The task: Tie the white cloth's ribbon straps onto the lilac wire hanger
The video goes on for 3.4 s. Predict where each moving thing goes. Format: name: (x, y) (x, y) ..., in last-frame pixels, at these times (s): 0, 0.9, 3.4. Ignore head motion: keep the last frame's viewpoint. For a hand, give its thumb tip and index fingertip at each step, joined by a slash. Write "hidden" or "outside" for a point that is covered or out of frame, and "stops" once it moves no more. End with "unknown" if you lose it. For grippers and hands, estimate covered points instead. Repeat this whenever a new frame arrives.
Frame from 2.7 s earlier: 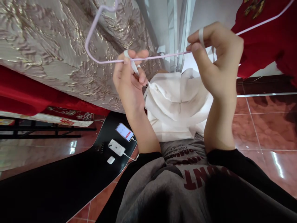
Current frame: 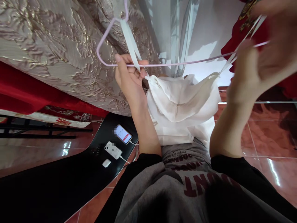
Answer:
lilac wire hanger: (188, 63) (181, 63) (186, 62)
white cloth with ribbon straps: (181, 107) (173, 104) (179, 108)
left hand: (110, 55)/(129, 63) (50, 15)/(75, 11) (122, 62)/(135, 66)

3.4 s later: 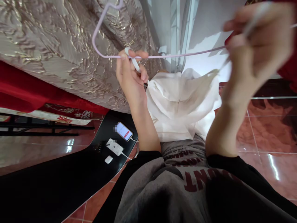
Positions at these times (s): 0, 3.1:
left hand: (120, 55)/(134, 59) (106, 45)/(130, 56)

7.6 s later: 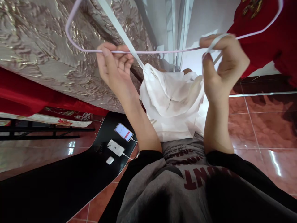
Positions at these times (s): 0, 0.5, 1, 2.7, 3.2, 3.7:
lilac wire hanger: (174, 51) (178, 54) (183, 47) (177, 51) (181, 56) (185, 52)
white cloth with ribbon straps: (174, 102) (183, 102) (177, 103) (173, 103) (176, 103) (179, 104)
left hand: (102, 50)/(113, 54) (102, 52)/(113, 57) (115, 53)/(126, 56) (117, 51)/(124, 52) (114, 53)/(121, 48) (124, 55)/(128, 48)
right hand: (208, 55)/(201, 48) outside (217, 23)/(201, 25) (226, 56)/(239, 34) outside (230, 51)/(219, 40)

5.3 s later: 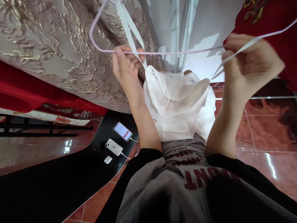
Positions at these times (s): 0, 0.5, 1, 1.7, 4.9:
lilac wire hanger: (188, 52) (185, 55) (187, 51) (183, 57) (188, 55)
left hand: (114, 49)/(127, 54) (114, 49)/(124, 55) (119, 51)/(134, 54) (75, 25)/(88, 20) (99, 32)/(91, 23)

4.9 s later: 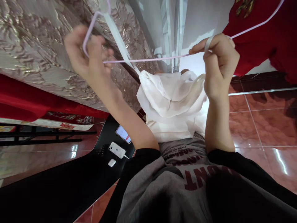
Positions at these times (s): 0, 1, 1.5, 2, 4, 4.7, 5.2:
lilac wire hanger: (179, 56) (175, 57) (176, 55) (174, 57) (173, 56) (170, 55) (171, 55)
left hand: (91, 41)/(83, 33) (108, 55)/(118, 58) (121, 66)/(138, 69) unknown

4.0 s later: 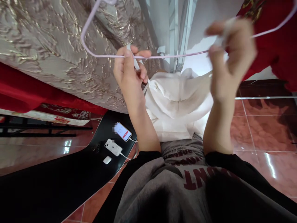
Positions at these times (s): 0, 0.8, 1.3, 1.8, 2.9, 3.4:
white cloth with ribbon straps: (179, 104) (171, 104) (172, 103) (174, 103) (184, 101) (181, 102)
left hand: (125, 51)/(134, 55) (87, 66)/(68, 51) (89, 14)/(74, 18) unknown
right hand: (200, 52)/(196, 46) (192, 61)/(188, 56) (194, 61)/(190, 56) (192, 61)/(188, 62) unknown

